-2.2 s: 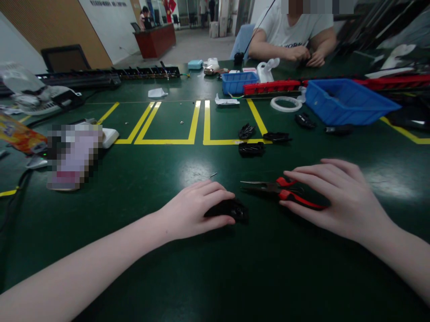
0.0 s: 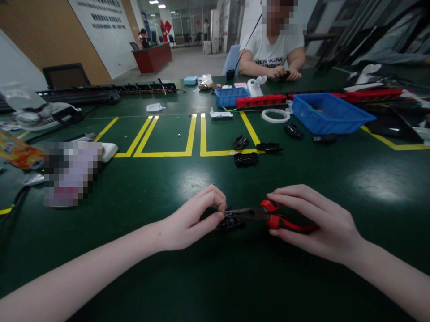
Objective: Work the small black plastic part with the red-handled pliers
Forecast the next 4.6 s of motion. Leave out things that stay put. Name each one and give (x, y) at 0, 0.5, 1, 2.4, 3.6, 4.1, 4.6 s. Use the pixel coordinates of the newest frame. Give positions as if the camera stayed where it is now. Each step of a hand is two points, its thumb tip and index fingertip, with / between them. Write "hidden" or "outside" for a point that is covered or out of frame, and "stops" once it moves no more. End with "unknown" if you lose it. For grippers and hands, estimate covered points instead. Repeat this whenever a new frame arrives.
red-handled needle-nose pliers: (270, 216) (268, 218) (268, 221) (263, 216) (260, 215) (283, 196) (242, 165)
small black plastic housing: (229, 221) (229, 221) (225, 220) (216, 213) (219, 213) (215, 195) (217, 185)
left hand: (221, 213)/(222, 219) (215, 215)/(224, 212) (215, 225)/(231, 210) (216, 220)/(229, 198) (221, 223)/(230, 203) (219, 208)/(225, 186) (233, 199)/(232, 183)
right hand: (274, 222)/(267, 196) (274, 227)/(265, 203) (275, 228)/(264, 206) (270, 225)/(260, 203) (266, 225)/(256, 197) (280, 193)/(268, 177) (244, 160)/(232, 154)

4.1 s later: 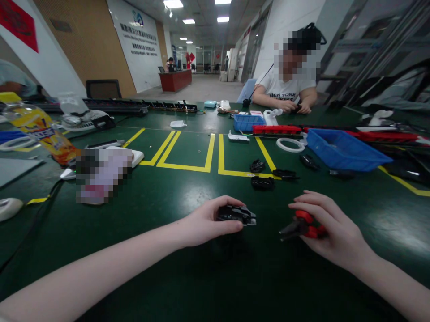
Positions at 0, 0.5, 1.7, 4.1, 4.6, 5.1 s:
red-handled needle-nose pliers: (302, 226) (262, 190) (255, 208) (264, 194) (261, 201) (256, 206)
small black plastic housing: (236, 216) (238, 206) (241, 224) (238, 225) (239, 232) (236, 219)
left hand: (242, 229)/(246, 208) (256, 222)/(252, 206) (258, 241)/(252, 225) unknown
right hand: (299, 223)/(288, 206) (263, 186)/(253, 178) (250, 199)/(253, 201) (255, 191)/(254, 187) (255, 194)/(252, 191) (254, 199)/(251, 196)

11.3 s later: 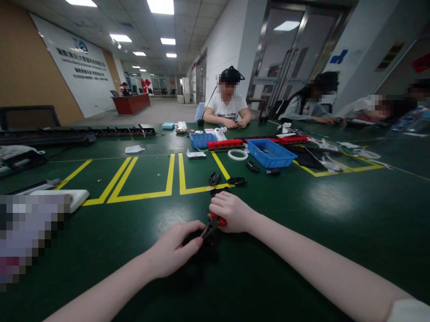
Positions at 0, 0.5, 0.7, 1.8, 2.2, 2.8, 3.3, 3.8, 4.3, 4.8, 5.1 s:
left hand: (204, 238)/(210, 242) (205, 233)/(210, 238) (204, 231)/(209, 239) (211, 249)/(209, 235) stops

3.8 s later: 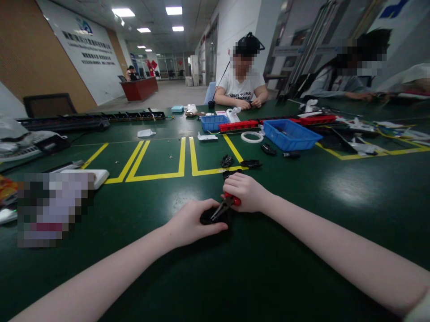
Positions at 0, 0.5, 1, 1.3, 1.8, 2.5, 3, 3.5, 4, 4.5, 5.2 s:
left hand: (226, 227)/(223, 214) (227, 227)/(223, 214) (226, 227)/(223, 214) (226, 226)/(223, 213) (227, 227)/(223, 215) (227, 229)/(221, 219) (227, 227)/(217, 222) (227, 228)/(219, 220) stops

